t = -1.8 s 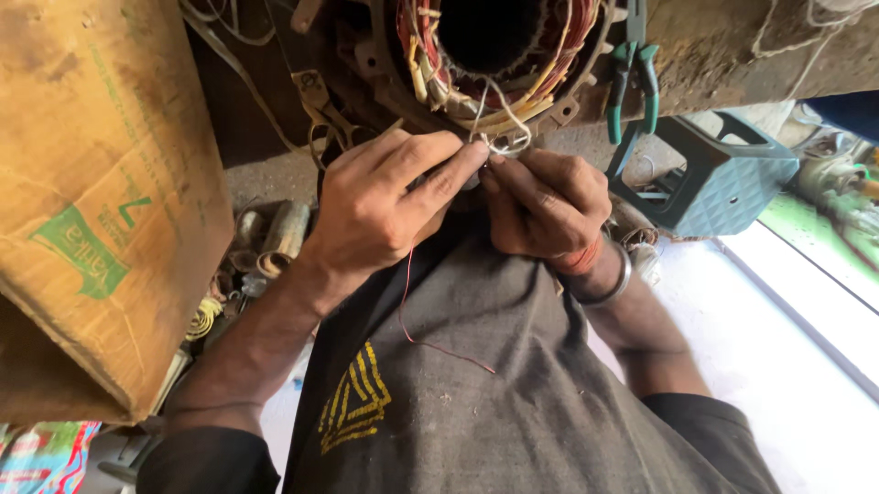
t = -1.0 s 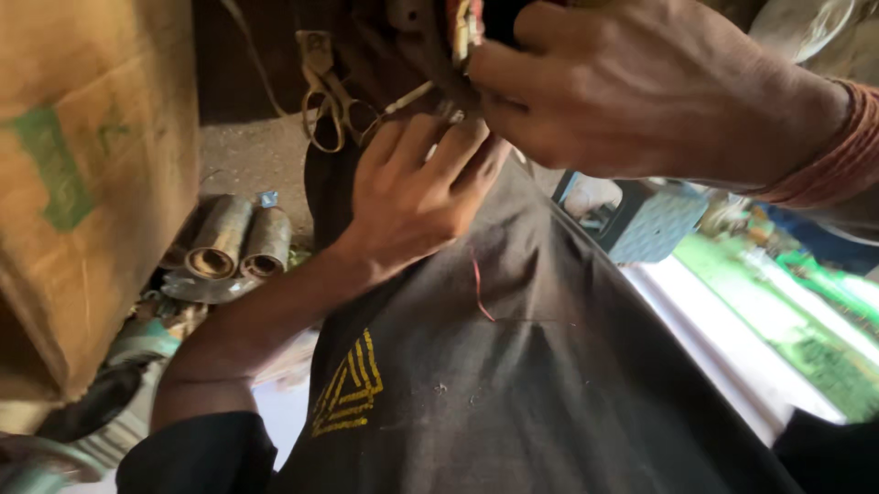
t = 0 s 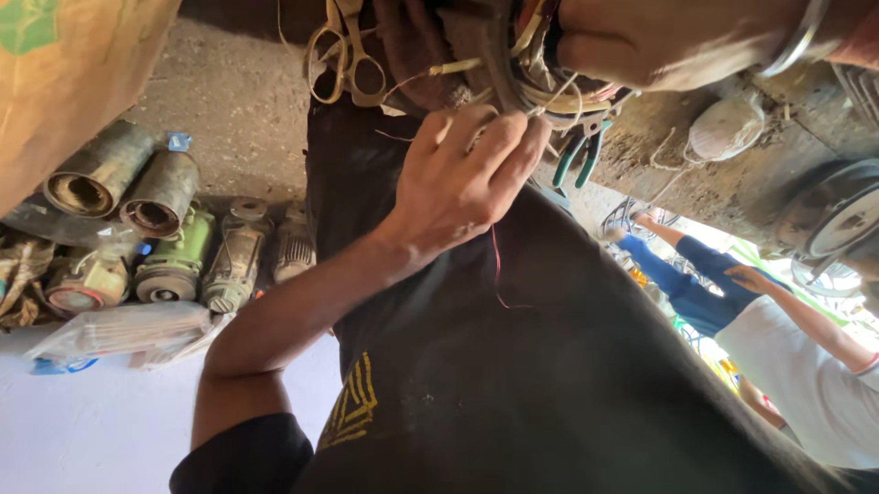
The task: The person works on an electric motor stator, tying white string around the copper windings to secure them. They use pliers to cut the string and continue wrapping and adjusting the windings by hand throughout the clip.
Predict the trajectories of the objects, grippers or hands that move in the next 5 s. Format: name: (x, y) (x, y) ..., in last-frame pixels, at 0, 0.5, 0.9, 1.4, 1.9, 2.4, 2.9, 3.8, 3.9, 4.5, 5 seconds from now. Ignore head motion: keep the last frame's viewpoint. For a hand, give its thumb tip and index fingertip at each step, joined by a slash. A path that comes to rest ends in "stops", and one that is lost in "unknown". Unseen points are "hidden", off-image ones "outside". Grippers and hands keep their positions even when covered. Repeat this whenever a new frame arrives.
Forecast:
electric motor stator with copper windings: (549, 41) (573, 65) stops
white string: (560, 99) (571, 114) (580, 139) (588, 147) (580, 227) (621, 213) (596, 209) (620, 171) (625, 159) (624, 208) (599, 241)
thin copper wire needle: (497, 268) (461, 306) (463, 288) (494, 278) (505, 231) (496, 175) (495, 238) (544, 115) (594, 125) hidden hidden
left hand: (524, 147)/(541, 118) (517, 157)/(534, 140) (533, 159)/(560, 158) (577, 159)/(607, 161) (612, 143)/(621, 148) (619, 135)/(624, 137) (616, 146)/(628, 146) (620, 152)/(623, 142) (626, 145)/(628, 131) outside (610, 184)/(630, 132)
right hand: (572, 60)/(568, 43) (672, 93)/(671, 74) (617, 162)/(627, 155) (534, 182)/(563, 175) (557, 284)/(548, 294) (668, 290)/(601, 294) (570, 276)/(537, 284) (599, 179)/(622, 161) (605, 173)/(623, 163) (678, 272)/(629, 254) (617, 345)/(556, 322)

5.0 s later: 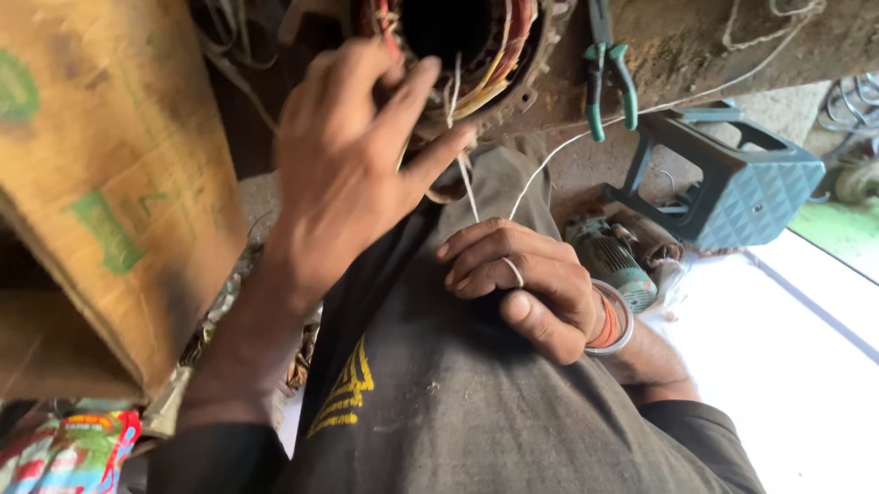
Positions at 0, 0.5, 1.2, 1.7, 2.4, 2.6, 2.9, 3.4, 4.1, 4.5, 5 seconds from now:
white string: (468, 189) (454, 134) (514, 96) (527, 98) (537, 82) (504, 81) (465, 146) (550, 63) (532, 104) (487, 114) (534, 90)
left hand: (459, 124)/(426, 70) (429, 112)/(421, 105) (490, 118)/(488, 92) (524, 76)/(525, 60) (537, 57)/(533, 50) (524, 30)/(527, 12) (529, 40)/(524, 17) (534, 55)/(548, 51) (525, 99)/(540, 89) (529, 27)/(531, 24) (512, 87)/(534, 58)
right hand: (522, 294)/(477, 288) (500, 129)/(527, 73) (563, 59)/(578, 17) (513, 104)/(540, 128) (527, 94)/(542, 115) (472, 134)/(485, 91) (406, 223)/(461, 71) (519, 117)/(566, 70) (538, 111)/(563, 139) (466, 132)/(488, 111) (539, 146)/(558, 111)

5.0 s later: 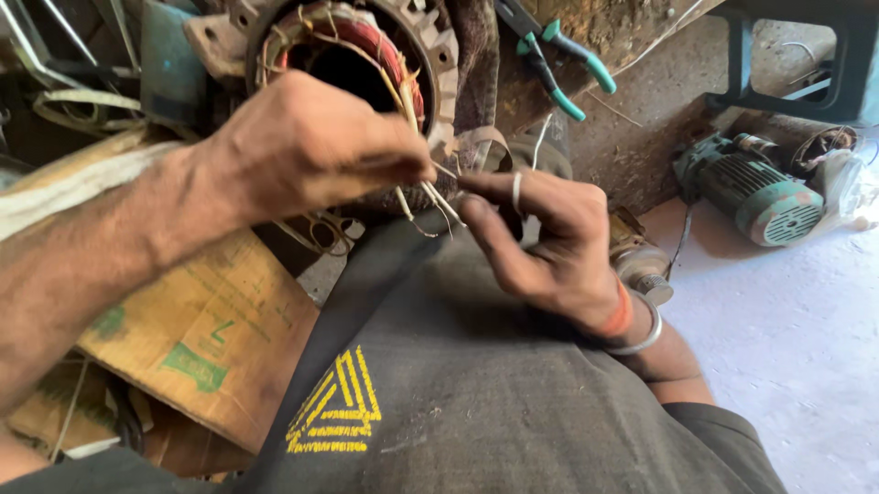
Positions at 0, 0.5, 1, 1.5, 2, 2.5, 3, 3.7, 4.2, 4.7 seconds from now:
white string: (446, 172) (514, 340) (444, 177) (428, 166) (438, 170) (432, 194) (438, 190) (447, 184) (405, 147) (385, 160)
left hand: (422, 181)/(428, 151) (419, 185)/(406, 179) (415, 196)/(419, 184) (421, 196)/(384, 214) (406, 202)/(380, 194) (398, 232)/(416, 228) (407, 239)/(398, 227) (438, 166)/(418, 151) (414, 168)/(404, 173) (402, 174)/(390, 182)
right hand: (480, 208)/(478, 177) (563, 384)/(599, 369) (462, 191)/(456, 170) (476, 173)/(450, 134) (468, 162)/(467, 151) (472, 185)/(471, 183) (488, 189)/(482, 191) (474, 155)/(471, 152) unknown

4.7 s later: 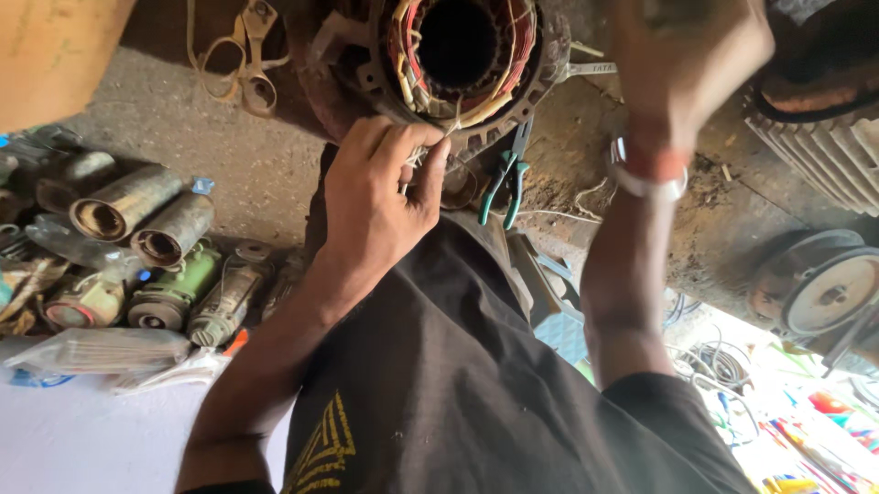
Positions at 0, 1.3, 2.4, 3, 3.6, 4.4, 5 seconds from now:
white string: (452, 125) (443, 130) (473, 229) (510, 244) (502, 262) (531, 192) (527, 193)
thin copper wire needle: hidden hidden hidden hidden outside (498, 237) (456, 254)
dark metal cutting pliers: hidden (469, 198) (577, 143) (607, 176) stops
left hand: (446, 146)/(435, 140) (437, 149)/(421, 152) (496, 326)/(489, 312) (288, 131)/(271, 120) outside (447, 260)/(438, 271) (422, 253)/(418, 244)
right hand: (657, 2)/(673, 25) (497, 260)/(446, 216) (569, 181)/(585, 148) (555, 257)/(549, 267) (568, 302)/(574, 293) (581, 230)/(558, 247) (466, 273)/(464, 246)

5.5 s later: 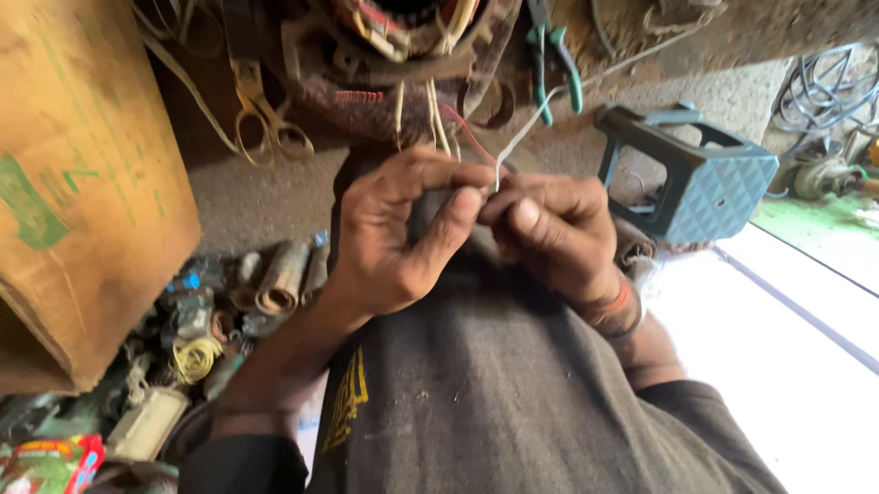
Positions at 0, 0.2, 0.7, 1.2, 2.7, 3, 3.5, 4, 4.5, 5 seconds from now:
white string: (519, 137) (516, 141) (525, 155) (510, 173) (512, 159) (506, 168) (469, 220) (453, 177) (515, 102) (499, 118)
thin copper wire needle: (470, 134) (476, 174) (424, 152) (435, 146) (516, 202) (592, 199) (637, 127) (663, 174) (536, 185) hidden
left hand: (479, 186)/(478, 170) (480, 198)/(482, 183) (493, 212)/(499, 199) (447, 215)/(435, 213) (501, 213)/(493, 179) (503, 239)/(526, 190) (428, 242)/(404, 266) (354, 253)/(238, 130) (475, 128)/(492, 121) (401, 44)/(411, 45)
right hand: (525, 201)/(492, 213) (524, 203)/(509, 233) (531, 210)/(520, 246) (515, 193)/(511, 185) (552, 202)/(530, 202) (549, 242)/(535, 249) (776, 167)/(698, 173) (751, 216)/(657, 180) (578, 155)/(563, 44) (602, 130)/(585, 129)

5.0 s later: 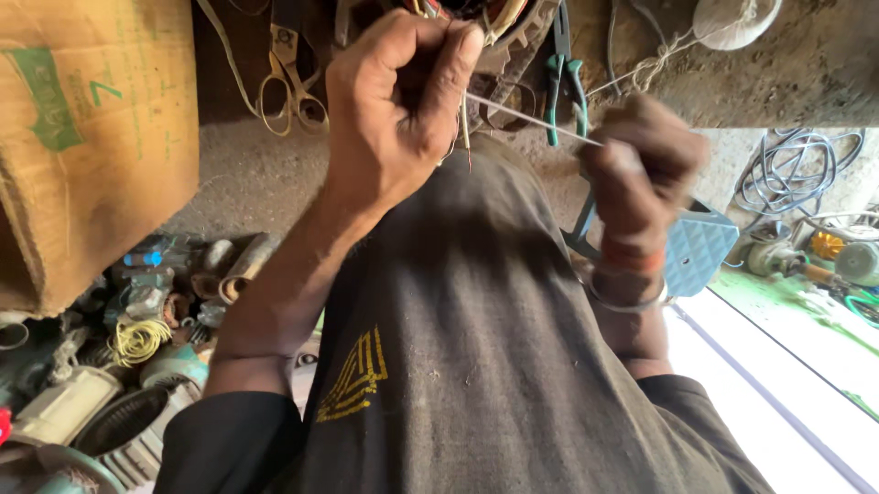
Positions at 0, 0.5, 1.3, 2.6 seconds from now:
electric motor stator with copper windings: (488, 25) (488, 25) (488, 25) outside
white string: (529, 119) (518, 133) (447, 172) (434, 88)
left hand: (464, 32)/(467, 39) outside/(359, 1) (448, 277)/(433, 269) (390, 135)/(391, 141)
right hand: (614, 147)/(596, 147) (684, 220)/(678, 228) (475, 289)/(477, 260) outside

